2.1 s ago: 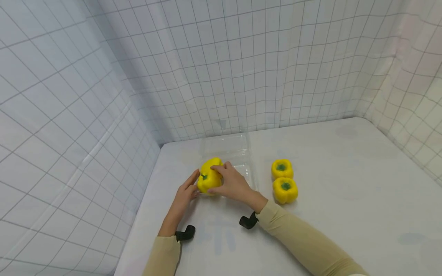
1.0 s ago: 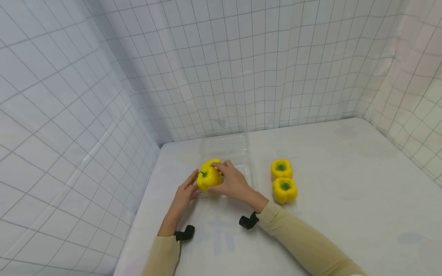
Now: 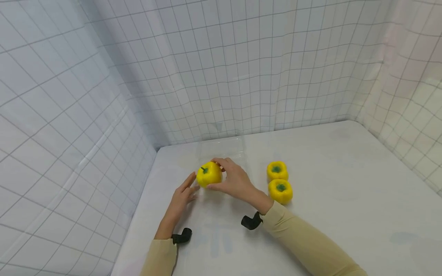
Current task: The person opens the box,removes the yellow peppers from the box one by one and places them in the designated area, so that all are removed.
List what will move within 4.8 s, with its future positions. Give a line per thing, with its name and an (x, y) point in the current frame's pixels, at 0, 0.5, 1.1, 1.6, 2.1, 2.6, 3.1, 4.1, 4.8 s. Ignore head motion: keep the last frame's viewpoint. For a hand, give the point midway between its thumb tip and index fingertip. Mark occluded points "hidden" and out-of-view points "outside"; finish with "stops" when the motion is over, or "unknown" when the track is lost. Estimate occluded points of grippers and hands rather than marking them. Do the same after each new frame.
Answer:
yellow bell pepper: (209, 174) (214, 168) (223, 160) (234, 152) (248, 147) (263, 142) (280, 141) (299, 158) (299, 166)
right hand: (202, 174) (207, 169) (217, 160) (228, 151) (243, 146) (258, 142) (275, 140) (295, 155) (294, 162)

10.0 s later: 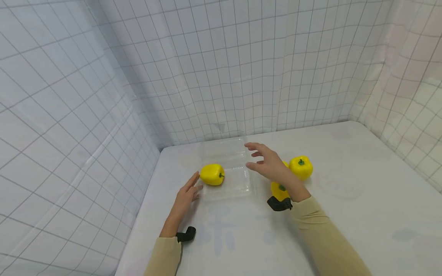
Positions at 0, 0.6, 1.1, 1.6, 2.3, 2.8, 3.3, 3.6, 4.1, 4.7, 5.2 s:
yellow bell pepper: (212, 175) (212, 175) (212, 175) (212, 175) (212, 174) (211, 172) (212, 169) (213, 167) (215, 165) (220, 164) (224, 162)
right hand: (238, 154) (222, 165) (214, 169) (210, 169) (206, 173) (206, 171) (208, 169) (208, 167) (209, 164) (214, 163) (218, 161)

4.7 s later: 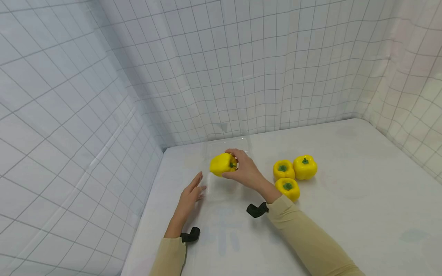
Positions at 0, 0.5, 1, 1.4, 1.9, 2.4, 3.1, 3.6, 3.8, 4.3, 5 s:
yellow bell pepper: (223, 164) (227, 162) (234, 160) (240, 158) (250, 156) (261, 154) (277, 154) (288, 156) (293, 158) (303, 163) (311, 174)
right hand: (217, 163) (221, 161) (226, 159) (233, 156) (243, 153) (254, 152) (268, 152) (277, 154) (281, 155) (292, 160) (300, 171)

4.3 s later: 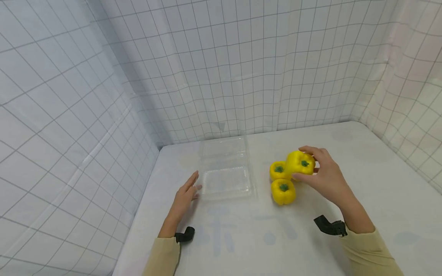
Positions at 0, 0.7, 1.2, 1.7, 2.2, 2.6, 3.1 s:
yellow bell pepper: (300, 164) (308, 175) (309, 182) (308, 187) stops
right hand: (288, 161) (296, 173) (297, 178) (296, 183) stops

